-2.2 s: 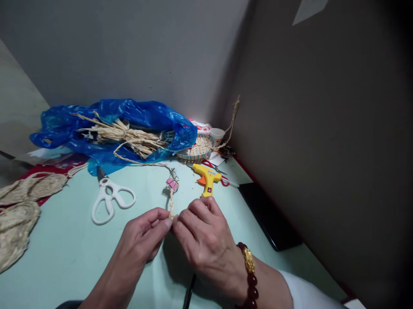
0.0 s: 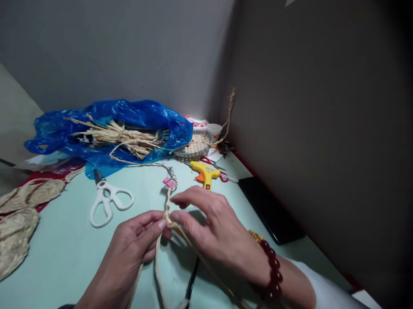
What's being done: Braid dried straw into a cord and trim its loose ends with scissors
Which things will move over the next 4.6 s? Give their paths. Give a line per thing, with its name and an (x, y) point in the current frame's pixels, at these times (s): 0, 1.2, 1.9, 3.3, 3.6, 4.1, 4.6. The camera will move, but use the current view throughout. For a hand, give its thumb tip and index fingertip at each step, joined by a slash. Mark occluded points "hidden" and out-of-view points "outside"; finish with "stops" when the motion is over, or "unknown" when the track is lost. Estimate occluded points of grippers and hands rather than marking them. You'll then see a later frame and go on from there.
left hand: (172, 220)/(171, 218) (169, 218)/(161, 211) (166, 240)/(170, 253) (174, 223)/(168, 239) (174, 223)/(165, 244) (168, 229)/(164, 248) (174, 223)/(177, 239)
right hand: (172, 217)/(169, 211) (171, 224)/(171, 234) (174, 224)/(172, 231) (180, 223)/(174, 210) (181, 228)/(174, 220) (168, 240)/(167, 243) (167, 272)/(152, 262)

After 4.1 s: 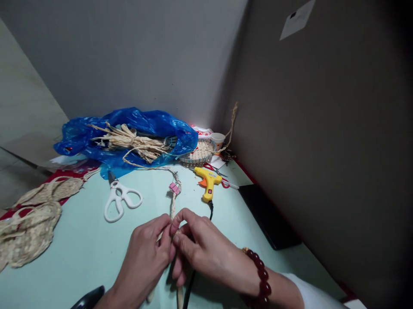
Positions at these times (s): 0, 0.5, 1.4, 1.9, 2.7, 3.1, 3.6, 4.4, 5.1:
left hand: (173, 227)/(169, 243) (179, 221)/(181, 236) (177, 222)/(173, 236) (177, 221)/(168, 245) (178, 220)/(176, 236) (179, 221)/(174, 240) (180, 220)/(179, 231) (177, 217)/(174, 227) (174, 214)/(173, 222)
right hand: (174, 235)/(173, 237) (171, 267)/(158, 256) (175, 211)/(174, 230) (185, 222)/(181, 228) (178, 215)/(183, 228) (181, 213)/(185, 227) (176, 216)/(179, 219) (176, 216)/(181, 213) (171, 219)/(174, 231)

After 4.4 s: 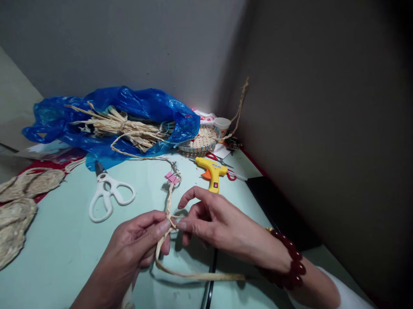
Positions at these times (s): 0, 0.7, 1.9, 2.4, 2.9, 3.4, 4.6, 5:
braided straw cord: (169, 205) (165, 204) (177, 207) (176, 205) (170, 203) (172, 204) (175, 212) (167, 206)
single dried straw strand: hidden hidden (79, 276) (129, 274) (126, 277) (128, 274) (158, 221) (269, 195)
left hand: (175, 220)/(173, 231) (172, 216)/(171, 225) (111, 190)/(110, 182) (182, 209)/(174, 216) (180, 211)/(170, 217) (181, 213)/(173, 217) (181, 218)/(177, 219) (171, 212)/(168, 213)
right hand: (174, 221)/(181, 215) (167, 228)/(171, 240) (174, 223)/(180, 224) (175, 224)/(180, 228) (181, 221)/(180, 219) (185, 209)/(182, 208) (183, 186)/(179, 191) (272, 132)/(276, 144)

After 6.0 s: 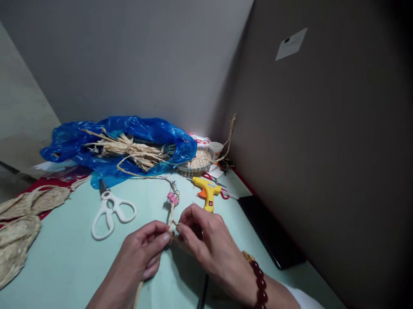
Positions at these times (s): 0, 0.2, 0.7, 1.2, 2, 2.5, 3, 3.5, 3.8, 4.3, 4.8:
left hand: (176, 229)/(171, 232) (175, 230)/(172, 231) (176, 233)/(173, 231) (176, 234)/(173, 231) (175, 235)/(170, 230) (178, 234)/(172, 230) (178, 234)/(169, 230) (174, 231)/(168, 229) (172, 232)/(166, 228) (174, 230)/(167, 240) (173, 234)/(167, 236)
right hand: (181, 227)/(181, 232) (177, 239)/(178, 246) (182, 236)/(176, 242) (182, 237)/(180, 244) (176, 235)/(177, 246) (181, 238)/(178, 247) (178, 240)/(176, 256) (177, 238)/(176, 246) (174, 233)/(169, 243) (176, 250)/(172, 261) (167, 259)/(165, 266)

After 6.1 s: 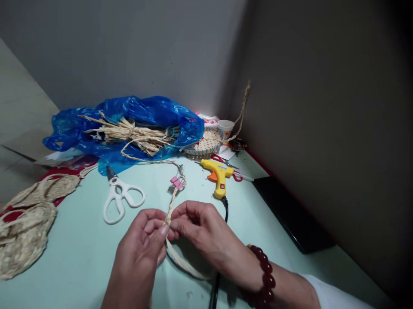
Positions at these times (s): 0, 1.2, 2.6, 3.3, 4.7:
braided straw cord: (170, 209) (172, 211) (181, 212) (183, 210) (182, 208)
left hand: (176, 223)/(165, 218) (162, 274)/(179, 245) (185, 223)/(177, 243) (189, 220)/(181, 240) (187, 226)/(184, 241)
right hand: (174, 224)/(169, 227) (175, 228)/(173, 227) (191, 230)/(194, 241) (191, 263)/(178, 252) (182, 223)/(189, 231)

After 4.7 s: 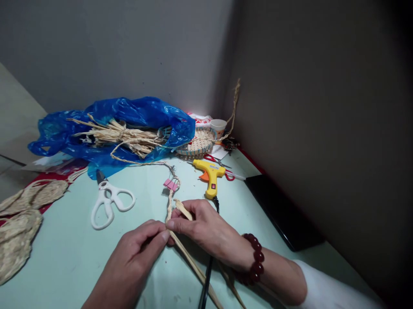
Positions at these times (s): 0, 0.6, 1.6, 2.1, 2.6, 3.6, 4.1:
single dried straw strand: (186, 212) (190, 214) (174, 227) (175, 226) (176, 231) (172, 231) (172, 230)
left hand: (175, 228)/(172, 243) (180, 223)/(171, 221) (169, 217)/(165, 219) (171, 218)/(166, 218) (172, 221)/(167, 215) (167, 222)/(165, 212) (165, 221)/(169, 215)
right hand: (169, 226)/(176, 234) (177, 225)/(184, 233) (178, 214)/(174, 232) (172, 220)/(172, 235) (172, 225)/(172, 244) (169, 229)/(166, 233) (172, 221)/(166, 234)

